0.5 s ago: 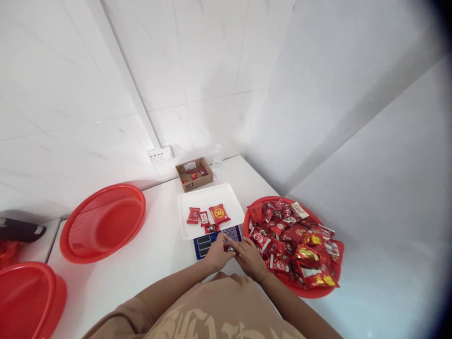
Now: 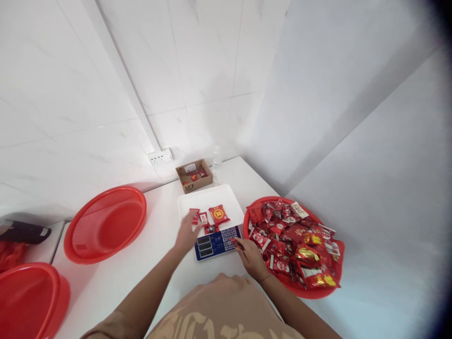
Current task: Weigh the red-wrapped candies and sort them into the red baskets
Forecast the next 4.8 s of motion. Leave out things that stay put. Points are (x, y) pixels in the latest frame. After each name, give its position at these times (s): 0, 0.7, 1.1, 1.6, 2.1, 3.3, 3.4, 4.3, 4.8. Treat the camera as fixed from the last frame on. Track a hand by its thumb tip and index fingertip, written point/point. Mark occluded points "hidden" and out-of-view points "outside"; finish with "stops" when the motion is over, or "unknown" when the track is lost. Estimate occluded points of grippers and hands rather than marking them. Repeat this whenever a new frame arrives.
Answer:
red plastic basket: (106, 224) (138, 235) stops
pair of small red candies: (198, 218) (198, 218) (198, 218) (195, 215) (162, 216) (165, 234) stops
red packet with yellow emblem and small dark candy: (218, 216) (218, 216) (218, 216) (218, 216) (218, 216) (214, 208) (212, 210) (143, 237) (143, 237)
small dark red candy: (237, 245) (241, 240) (240, 240) (239, 239) (240, 240) (239, 240) (238, 240) (238, 241) (221, 248)
left hand: (200, 223)/(197, 212) (176, 234)/(173, 225) (196, 226)/(193, 214) (199, 220)/(205, 215) (166, 216)/(162, 207) (215, 217)/(216, 208) (212, 217)/(213, 208) (176, 245)/(172, 235) (217, 243)/(221, 243)
right hand: (238, 247)/(234, 239) (240, 243)/(238, 234) (240, 244)/(238, 234) (240, 244)/(237, 235) (240, 244)/(237, 235) (240, 244)/(236, 235) (239, 244)/(237, 235) (239, 246)/(237, 236) (214, 247)/(217, 259)

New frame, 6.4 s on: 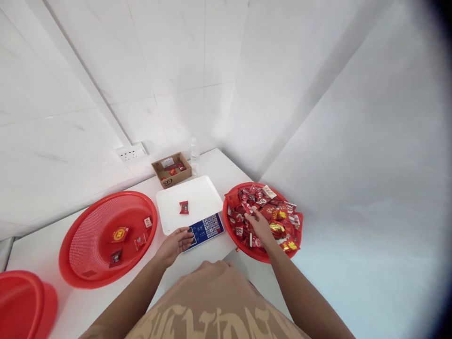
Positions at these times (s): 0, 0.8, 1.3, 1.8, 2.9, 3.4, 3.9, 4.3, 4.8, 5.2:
red candy with white oval logo: (247, 209) (217, 211) (201, 209) (195, 208) stops
red candy with black and white print: hidden (210, 231) (192, 240) (197, 241) (194, 239) (194, 239) (194, 231) (196, 232) (181, 220) (178, 211)
red candy with gold pattern: hidden hidden hidden hidden hidden (256, 209) (210, 221) (192, 222) (171, 223) (172, 219)
left hand: (188, 231)/(188, 229) (211, 229)/(210, 227) (195, 234)/(192, 237) (202, 246)/(197, 236) (197, 244)/(194, 240) (197, 242)/(194, 240) (199, 232)/(197, 233) (205, 232)/(203, 232) (185, 222)/(181, 223) (184, 220)/(181, 219)
right hand: (245, 214)/(249, 208) (223, 214)/(217, 219) (206, 205)/(202, 214) (197, 243)/(200, 244) (257, 213)/(262, 209) (248, 215)/(250, 207) (217, 233)/(211, 233) (201, 247)/(200, 249) (206, 240)/(200, 238) (223, 237)/(216, 236)

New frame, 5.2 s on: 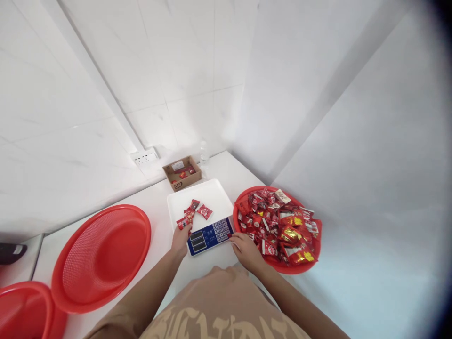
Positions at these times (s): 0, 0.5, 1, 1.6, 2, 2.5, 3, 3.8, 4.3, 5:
red candy with black and white print: (189, 215) (199, 232) (197, 241) (195, 241) (196, 241) (189, 244) (189, 244) (197, 244) (207, 247) (250, 230)
red candy with gold pattern: (182, 222) (189, 212) stops
small red and white candy: hidden hidden hidden hidden (242, 217) (212, 210) (210, 203) stops
red candy with round white mark: hidden hidden hidden hidden hidden (215, 224) (222, 220) (217, 216) (218, 208) (218, 208)
left hand: (194, 223)/(191, 223) (208, 235)/(203, 237) (207, 243)/(203, 246) (205, 243)/(201, 246) (206, 243)/(201, 246) (198, 246)/(194, 249) (197, 246)/(193, 248) (204, 247)/(200, 249) (213, 262)/(214, 248) (158, 236)/(150, 225)
right hand: (234, 243)/(226, 241) (247, 232)/(244, 223) (245, 229)/(246, 221) (253, 220)/(252, 220) (240, 213)/(241, 214) (209, 211)/(206, 208) (213, 211)/(215, 200) (218, 211)/(219, 201) (206, 250)/(203, 243) (251, 228)/(251, 225)

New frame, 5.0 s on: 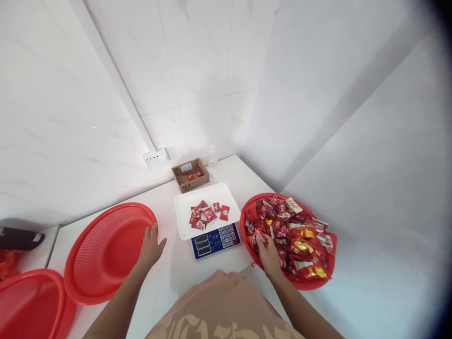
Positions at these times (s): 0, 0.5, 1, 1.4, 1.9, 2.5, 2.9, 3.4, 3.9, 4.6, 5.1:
red plastic basket: (111, 252) (131, 257) stops
red candy with black and white print: (257, 237) (256, 238) (256, 238) (256, 239) (256, 238) (257, 237) (256, 238) (247, 227) (197, 205) stops
red candy with gold pattern: (195, 215) (195, 215) (195, 215) (149, 228) (131, 261) stops
red candy with round white mark: (225, 213) (225, 213) (225, 213) (225, 213) (225, 213) (222, 209) (206, 205) (151, 237) (169, 246) stops
left hand: (164, 236)/(157, 224) (198, 226)/(193, 208) (197, 220)/(197, 211) (156, 229)/(150, 223) (209, 220)/(203, 204) (223, 212)/(221, 205) (206, 206)/(206, 206) (156, 235)/(153, 234) (158, 251)/(157, 241) (181, 252)/(178, 240) (195, 249)/(191, 237)
right hand: (258, 235)/(259, 233) (257, 236)/(259, 234) (258, 237)/(259, 234) (257, 236)/(259, 234) (257, 236)/(259, 234) (257, 235)/(259, 233) (257, 236)/(259, 233) (249, 226)/(250, 222) (242, 231)/(245, 219) (253, 245)/(252, 228) (258, 238)/(251, 230)

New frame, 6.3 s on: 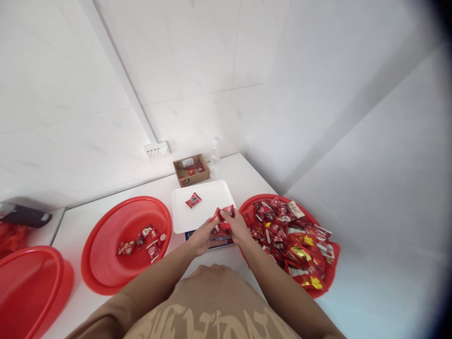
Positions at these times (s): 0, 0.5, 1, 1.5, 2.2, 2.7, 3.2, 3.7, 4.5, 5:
red candy with white pattern: hidden (217, 207) (197, 215) stops
handful of red candies: (224, 220) (217, 216) (211, 232) (206, 236) (205, 243) (208, 246) (202, 238) (200, 239) stops
red and yellow candy packet: hidden hidden hidden (248, 222) (215, 205) stops
left hand: (219, 218)/(222, 217) (198, 209)/(193, 206) (209, 222)/(210, 221) (206, 229)/(206, 233) (208, 239)/(207, 238) (213, 243)/(214, 235) (203, 233)/(205, 231) (200, 236)/(202, 233) (199, 239)/(200, 233) (199, 243)/(199, 240)
right hand: (221, 210)/(224, 210) (213, 202)/(216, 204) (207, 225)/(206, 223) (254, 222)/(248, 218) (219, 227)/(215, 218) (205, 242)/(202, 223) (243, 231)/(245, 221) (250, 228)/(248, 223) (246, 235)/(249, 235) (252, 235)/(251, 235)

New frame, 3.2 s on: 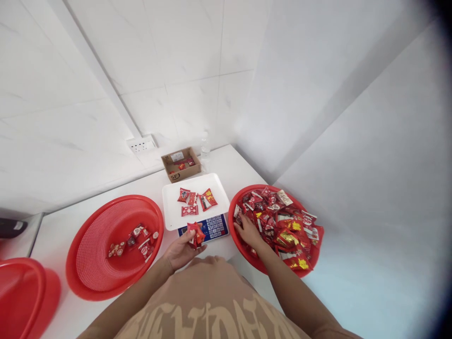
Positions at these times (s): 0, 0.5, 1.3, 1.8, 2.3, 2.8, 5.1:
red plastic basket: (19, 299) (19, 299) (19, 299) (19, 299) (19, 299) (19, 299) outside
handful of red candies: (196, 234) (194, 236) (192, 236) (191, 239) (187, 240) (186, 237) hidden
left hand: (196, 230)/(198, 227) (194, 232)/(195, 229) (193, 235)/(194, 229) (193, 239)/(192, 236) (188, 237)/(189, 232) (187, 235)/(187, 233) (93, 272)/(81, 281)
right hand: (236, 223)/(237, 212) (243, 219)/(240, 214) (238, 226)/(242, 225) (245, 225)/(243, 226) (245, 223)/(247, 225) (206, 199)/(209, 203) unknown

